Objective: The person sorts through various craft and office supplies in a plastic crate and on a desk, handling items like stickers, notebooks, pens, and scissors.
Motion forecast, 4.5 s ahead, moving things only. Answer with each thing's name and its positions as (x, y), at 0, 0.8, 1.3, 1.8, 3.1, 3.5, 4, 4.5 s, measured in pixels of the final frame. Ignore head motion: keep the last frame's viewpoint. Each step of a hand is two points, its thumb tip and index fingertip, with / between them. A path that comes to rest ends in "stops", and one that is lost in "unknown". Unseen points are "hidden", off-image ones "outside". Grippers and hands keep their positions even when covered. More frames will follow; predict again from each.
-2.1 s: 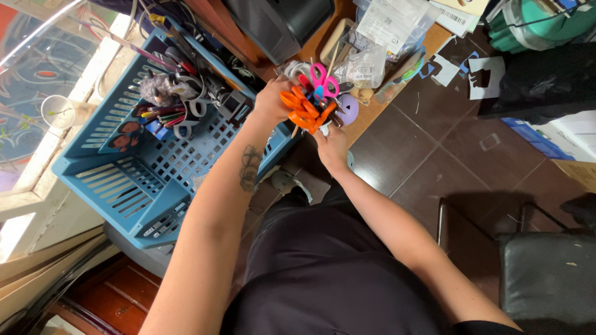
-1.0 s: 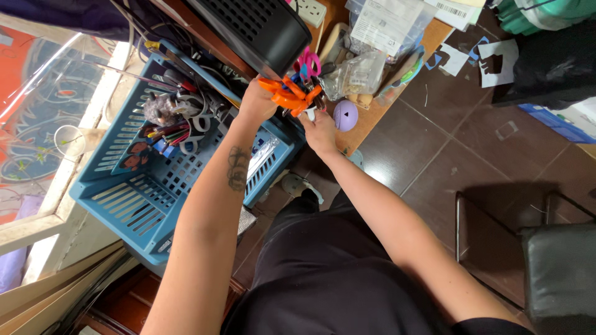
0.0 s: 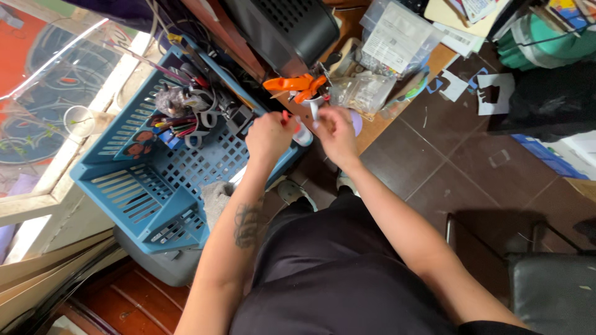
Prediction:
small glue bottle with red cap: (299, 130) (371, 44) (338, 58) hidden hidden hidden hidden hidden
small blue box: (170, 138) (170, 138) (170, 138) (170, 138) (154, 151) (154, 154) (157, 165) (190, 175)
dark mug of colored pencils and pom-pom pen: (187, 125) (187, 125) (187, 125) (187, 125) (187, 125) (195, 137) (194, 151) (227, 168)
left hand: (298, 120)/(286, 128) (338, 116)/(321, 94) (339, 115)/(322, 95) (319, 120)/(305, 107) (182, 153)/(149, 147) (178, 161)/(152, 145) (179, 174)/(161, 155) (205, 185)/(189, 164)
right hand: (317, 127)/(322, 113) (372, 49)/(388, 31) (332, 59)/(330, 43) (366, 28)/(370, 11) (204, 157)/(209, 151) (200, 148)/(205, 149) (208, 161)/(211, 159) (243, 175)/(243, 169)

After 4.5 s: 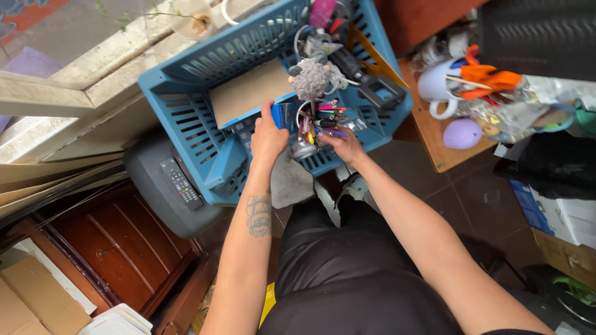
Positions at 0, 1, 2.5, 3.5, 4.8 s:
small blue box: (280, 115) (454, 164) (491, 114) (504, 105) outside
dark mug of colored pencils and pom-pom pen: (319, 121) (470, 160) (500, 150) (505, 140) (490, 151)
left hand: (281, 132)/(269, 101) (427, 169)/(441, 133) (467, 136)/(491, 98) (484, 131)/(501, 95) (570, 118)/outside
right hand: (322, 135)/(319, 129) (458, 174)/(452, 164) (483, 162)/(481, 157) (487, 149)/(480, 146) (557, 164)/(553, 166)

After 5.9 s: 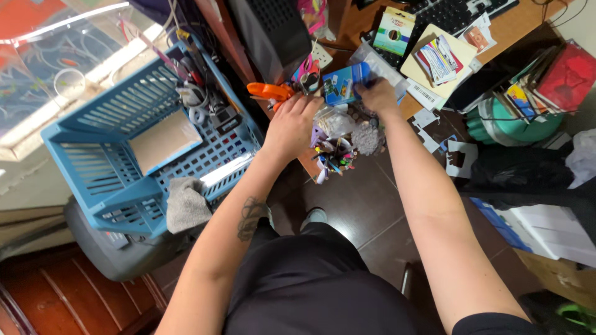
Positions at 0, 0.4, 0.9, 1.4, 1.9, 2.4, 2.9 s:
small blue box: (346, 84) (349, 97) (356, 119) (356, 119) (356, 119) (356, 119) hidden
blue cartoon picture of three boys: (165, 141) (165, 141) (165, 141) (165, 141) (159, 160) (88, 157) outside
left hand: (307, 120)/(319, 98) (256, 155)/(256, 140) (195, 199)/(185, 188) (183, 192)/(175, 185) (144, 195)/(129, 177) (45, 196)/(44, 188) outside
right hand: (357, 84)/(366, 84) (299, 111)/(303, 106) (189, 191)/(190, 184) (203, 164)/(201, 169) (172, 154)/(173, 154) (113, 128)/(126, 115) outside

